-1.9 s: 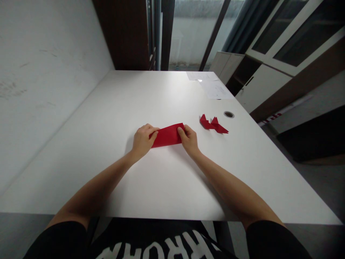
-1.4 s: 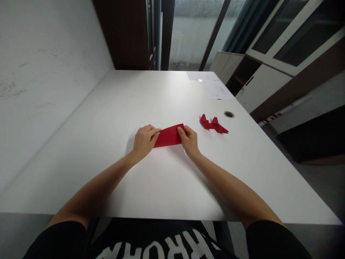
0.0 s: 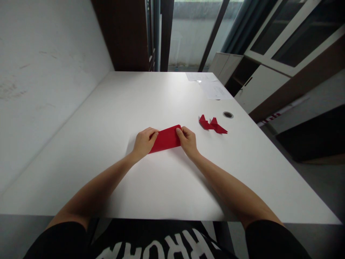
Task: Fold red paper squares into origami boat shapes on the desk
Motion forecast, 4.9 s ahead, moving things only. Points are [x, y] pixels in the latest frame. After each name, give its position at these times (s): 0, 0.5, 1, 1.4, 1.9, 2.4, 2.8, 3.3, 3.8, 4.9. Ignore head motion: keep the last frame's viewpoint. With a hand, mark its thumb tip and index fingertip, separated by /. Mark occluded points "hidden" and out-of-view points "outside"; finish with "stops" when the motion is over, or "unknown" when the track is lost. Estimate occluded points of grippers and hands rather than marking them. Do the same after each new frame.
folded red paper sheet: [164, 140] [164, 139] [164, 140] [163, 140] [162, 141] [163, 142] [163, 137] [162, 139] [163, 140] [160, 134]
left hand: [157, 133]/[161, 135] [157, 133]/[160, 135] [158, 133]/[160, 135] [157, 132]/[159, 135] [157, 132]/[159, 136] [158, 134]/[160, 137] [155, 131]/[157, 133] [155, 133]/[157, 136] [156, 134]/[158, 137] [150, 129]/[152, 131]
right hand: [177, 128]/[182, 137] [178, 128]/[179, 136] [180, 128]/[181, 137] [179, 128]/[179, 135] [179, 128]/[178, 136] [180, 127]/[179, 134] [171, 132]/[172, 138] [175, 130]/[177, 138] [182, 126]/[181, 134] [155, 148]/[160, 159]

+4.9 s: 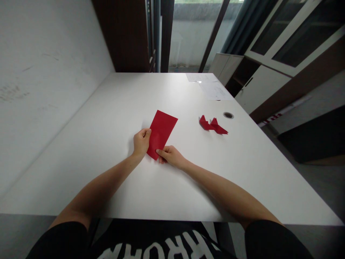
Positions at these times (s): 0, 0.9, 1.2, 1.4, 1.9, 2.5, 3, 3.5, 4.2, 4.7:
folded red paper sheet: [161, 135] [159, 133] [162, 136] [164, 139] [166, 141] [164, 138] [164, 139] [165, 140] [163, 136] [160, 134]
left hand: [151, 130]/[153, 132] [148, 129]/[151, 131] [151, 131]/[154, 133] [154, 134]/[157, 136] [157, 136]/[159, 139] [154, 133]/[156, 135] [154, 134]/[157, 137] [156, 134]/[158, 138] [152, 131]/[154, 134] [149, 129]/[151, 131]
right hand: [156, 149]/[161, 160] [157, 148]/[163, 158] [165, 139]/[167, 149] [171, 133]/[172, 142] [185, 125]/[183, 135] [177, 131]/[176, 138] [170, 134]/[173, 145] [193, 121]/[189, 133] [165, 139]/[168, 152] [156, 151]/[160, 164]

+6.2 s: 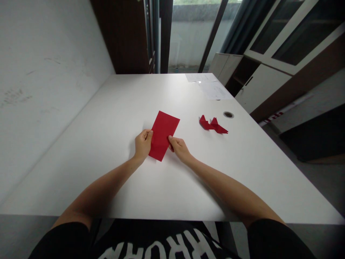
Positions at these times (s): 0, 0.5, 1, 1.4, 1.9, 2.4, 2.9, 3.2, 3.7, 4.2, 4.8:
folded red paper sheet: [163, 135] [162, 137] [163, 138] [164, 140] [163, 137] [164, 139] [164, 137] [168, 142] [170, 157] [170, 157] [160, 141]
left hand: [152, 131]/[154, 133] [153, 131]/[154, 134] [155, 132]/[156, 136] [156, 134]/[157, 137] [154, 132]/[155, 135] [157, 134]/[158, 137] [154, 133]/[156, 136] [156, 134]/[157, 136] [161, 140]/[161, 143] [161, 140]/[161, 144] [146, 129]/[146, 134]
right hand: [169, 136]/[171, 149] [164, 142]/[167, 150] [170, 135]/[174, 145] [183, 125]/[184, 136] [165, 143]/[172, 151] [184, 124]/[186, 136] [175, 133]/[175, 141] [176, 131]/[177, 138] [168, 142]/[167, 146] [168, 142]/[168, 146] [177, 135]/[177, 137]

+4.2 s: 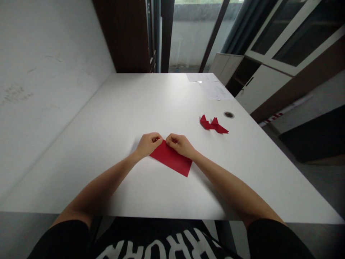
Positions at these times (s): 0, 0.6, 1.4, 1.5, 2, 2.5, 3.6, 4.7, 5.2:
folded red paper sheet: [170, 156] [161, 140] [164, 144] [165, 145] [165, 152] [166, 150] [165, 145] [159, 134] [161, 149]
left hand: [161, 139]/[162, 143] [146, 128]/[147, 133] [151, 131]/[154, 134] [152, 133]/[155, 135] [161, 141]/[163, 143] [162, 141]/[162, 142] [156, 135]/[158, 137] [147, 127]/[148, 128] [155, 135]/[155, 135]
right hand: [168, 142]/[168, 145] [178, 135]/[178, 137] [171, 136]/[171, 138] [171, 137]/[170, 139] [168, 141]/[168, 144] [167, 141]/[166, 142] [169, 136]/[168, 139] [182, 132]/[180, 128] [169, 146]/[165, 146]

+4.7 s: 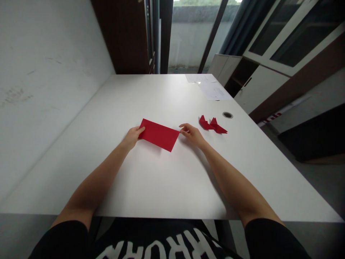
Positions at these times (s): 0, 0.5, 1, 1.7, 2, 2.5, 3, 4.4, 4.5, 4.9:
folded red paper sheet: [158, 135] [160, 149] [159, 142] [163, 142] [164, 141] [165, 141] [166, 143] [166, 148] stops
left hand: [146, 127]/[148, 128] [154, 135]/[155, 135] [155, 137]/[155, 138] [158, 136]/[160, 140] [159, 135]/[160, 139] [159, 135]/[163, 136] [160, 135]/[164, 137] [164, 139]/[162, 145] [164, 139]/[163, 144] [163, 138]/[165, 139]
right hand: [181, 132]/[180, 128] [169, 146]/[164, 146] unknown

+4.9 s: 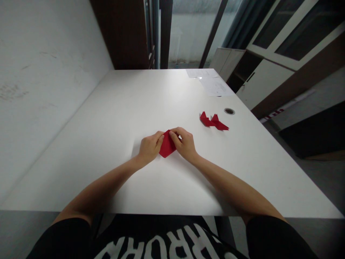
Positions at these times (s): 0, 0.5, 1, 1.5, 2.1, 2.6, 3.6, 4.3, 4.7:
folded red paper sheet: [167, 144] [167, 144] [167, 144] [163, 138] [160, 132] [164, 137] [165, 149] [165, 144] [166, 147]
left hand: [163, 135]/[166, 136] [164, 136]/[164, 139] [164, 136]/[164, 140] [157, 129]/[157, 136] [151, 124]/[151, 134] [155, 129]/[155, 137] [166, 139]/[162, 146] [162, 134]/[158, 142] [165, 136]/[160, 144]
right hand: [171, 132]/[169, 136] [170, 132]/[168, 136] [170, 133]/[167, 136] [173, 131]/[172, 136] [181, 124]/[179, 132] [173, 128]/[171, 135] [167, 136]/[168, 141] [170, 132]/[169, 137] [170, 132]/[170, 137]

